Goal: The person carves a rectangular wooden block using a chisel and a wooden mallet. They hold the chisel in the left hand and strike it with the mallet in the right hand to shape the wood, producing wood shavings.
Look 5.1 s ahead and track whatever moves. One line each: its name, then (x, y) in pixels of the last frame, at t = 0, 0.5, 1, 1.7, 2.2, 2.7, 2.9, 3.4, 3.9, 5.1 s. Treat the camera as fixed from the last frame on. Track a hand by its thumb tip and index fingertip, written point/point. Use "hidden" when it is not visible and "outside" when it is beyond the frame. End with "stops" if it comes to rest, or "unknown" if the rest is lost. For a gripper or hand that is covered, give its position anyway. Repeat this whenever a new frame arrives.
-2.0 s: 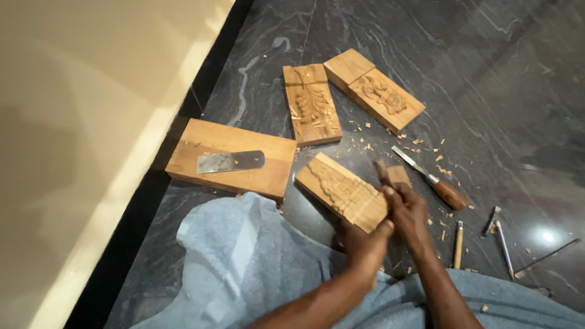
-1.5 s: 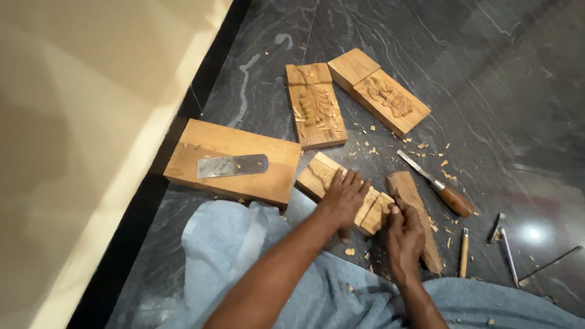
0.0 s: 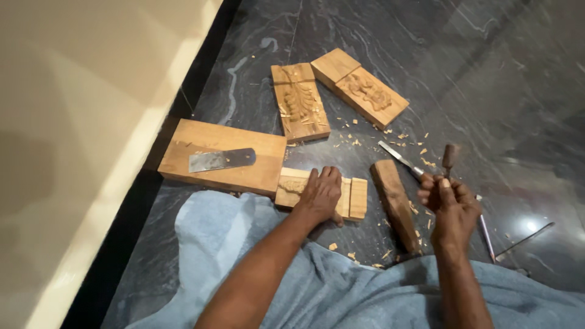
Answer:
dark wooden block mallet: (397, 207) (397, 207) (397, 207) (397, 207) (397, 184) (398, 182) (398, 182) (397, 182) (398, 183) (373, 160)
small chisel with dark handle: (448, 164) (375, 185) (360, 188) (355, 173) (345, 174) (343, 173) (342, 174) (342, 174) (342, 175) (335, 171)
left hand: (340, 226)/(336, 183) (394, 195)/(361, 171) (392, 189)/(389, 159) (375, 178)/(377, 157) (364, 178)/(366, 168) (364, 172)/(361, 168) (364, 172)/(360, 169) (364, 168)/(360, 168) (364, 167)/(358, 166) (356, 166)/(352, 161)
right hand: (445, 181)/(436, 178) (375, 216)/(377, 202) (375, 218)/(381, 205) (426, 200)/(438, 194) (406, 206)/(424, 201) (405, 206)/(422, 203) (405, 206)/(422, 202) (405, 205)/(424, 201) (405, 208)/(426, 206) (385, 207)/(413, 171)

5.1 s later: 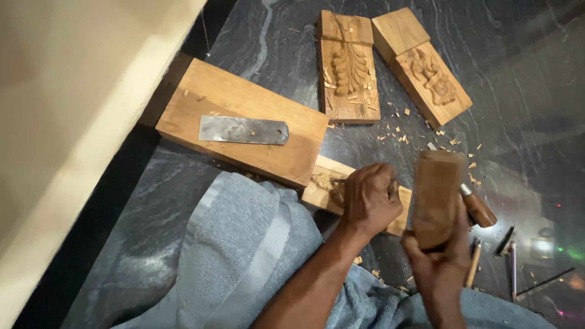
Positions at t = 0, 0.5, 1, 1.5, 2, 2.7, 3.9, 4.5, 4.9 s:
dark wooden block mallet: (436, 201) (435, 199) (430, 201) (417, 207) (410, 212) (408, 215) (445, 204) (427, 202) (426, 200)
left hand: (392, 185)/(391, 179) (392, 183)/(389, 179) (389, 188)/(389, 183) (387, 195)/(388, 186) (385, 199)/(386, 185) (380, 202)/(383, 188) (385, 185)/(389, 175) stops
right hand: (408, 238)/(455, 208) (415, 230)/(465, 192) (407, 232)/(458, 199) (400, 238)/(449, 208) (399, 242)/(448, 214) (400, 245)/(440, 216) (408, 232)/(462, 205) (404, 234)/(455, 200) (403, 231)/(454, 197)

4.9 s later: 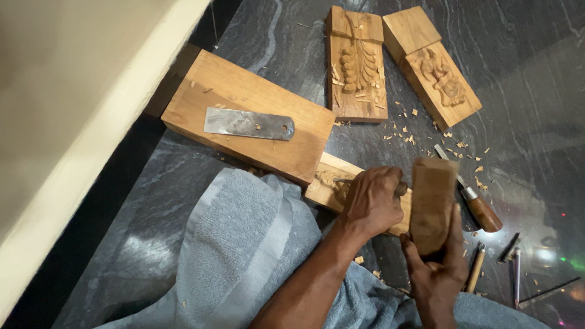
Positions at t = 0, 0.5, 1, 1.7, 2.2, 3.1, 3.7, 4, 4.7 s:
dark wooden block mallet: (431, 208) (435, 208) (432, 210) (438, 208) (440, 208) (436, 202) (430, 212) (449, 208) (439, 209)

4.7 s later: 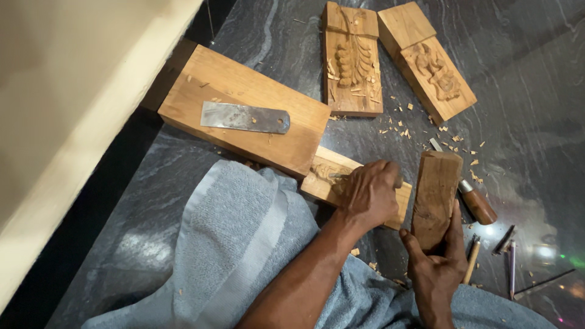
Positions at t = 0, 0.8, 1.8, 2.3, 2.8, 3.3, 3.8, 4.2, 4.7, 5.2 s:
dark wooden block mallet: (435, 201) (423, 201) (428, 195) (440, 196) (432, 195) (434, 196) (434, 195) (434, 195) (423, 196) (421, 195)
right hand: (404, 233)/(456, 202) (400, 235)/(442, 200) (403, 229)/(447, 194) (410, 227)/(455, 197) (404, 227)/(449, 195) (405, 228)/(451, 194) (404, 229)/(450, 196) (404, 228)/(452, 195) (399, 229)/(443, 195) (399, 226)/(444, 196)

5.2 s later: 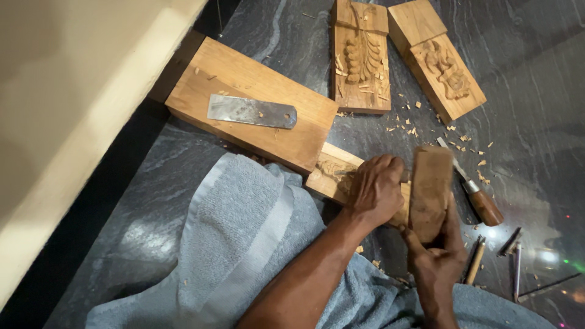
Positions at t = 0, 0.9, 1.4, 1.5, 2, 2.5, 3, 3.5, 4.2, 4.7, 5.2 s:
dark wooden block mallet: (430, 196) (440, 196) (424, 190) (432, 189) (454, 189) (449, 191) (448, 191) (445, 191) (441, 193) stops
small chisel with dark handle: (372, 175) (372, 175) (367, 171) (368, 169) (384, 184) (373, 175) stops
left hand: (392, 181)/(396, 172) (392, 179)/(395, 172) (391, 177)/(392, 167) (390, 175)/(389, 165) (400, 187)/(405, 185) (392, 180)/(395, 174) (391, 179)/(395, 173) (393, 176)/(396, 171) (389, 181)/(394, 171) (390, 178)/(397, 168) (392, 189)/(398, 180)
right hand: (406, 226)/(453, 197) (409, 228)/(449, 195) (407, 222)/(455, 187) (407, 222)/(456, 185) (420, 219)/(471, 189) (418, 223)/(466, 192) (416, 224)/(466, 194) (414, 223)/(463, 194) (410, 226)/(459, 193) stops

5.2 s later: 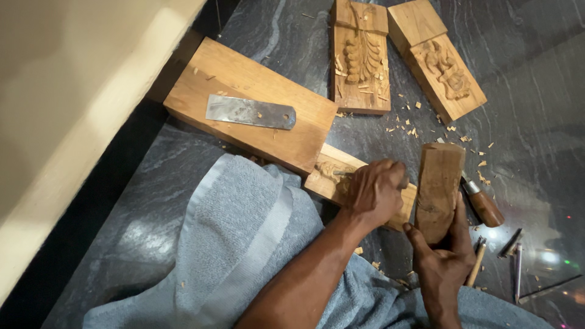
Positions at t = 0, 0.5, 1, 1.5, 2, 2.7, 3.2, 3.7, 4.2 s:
dark wooden block mallet: (438, 194) (434, 196) (441, 194) (429, 196) (430, 196) (436, 195) (435, 193) (425, 192) (453, 190)
left hand: (392, 190)/(398, 181) (391, 184)/(396, 176) (391, 184)/(395, 175) (392, 179)/(397, 173) (390, 179)/(396, 173) (389, 178)/(395, 170) (391, 182)/(395, 173) (394, 175)/(397, 168) (396, 173)/(399, 175)
right hand: (409, 226)/(457, 194) (406, 228)/(450, 197) (409, 228)/(457, 196) (405, 228)/(450, 193) (407, 230)/(451, 198) (406, 228)/(456, 195) (404, 228)/(454, 194) (409, 226)/(461, 191) (417, 222)/(472, 192)

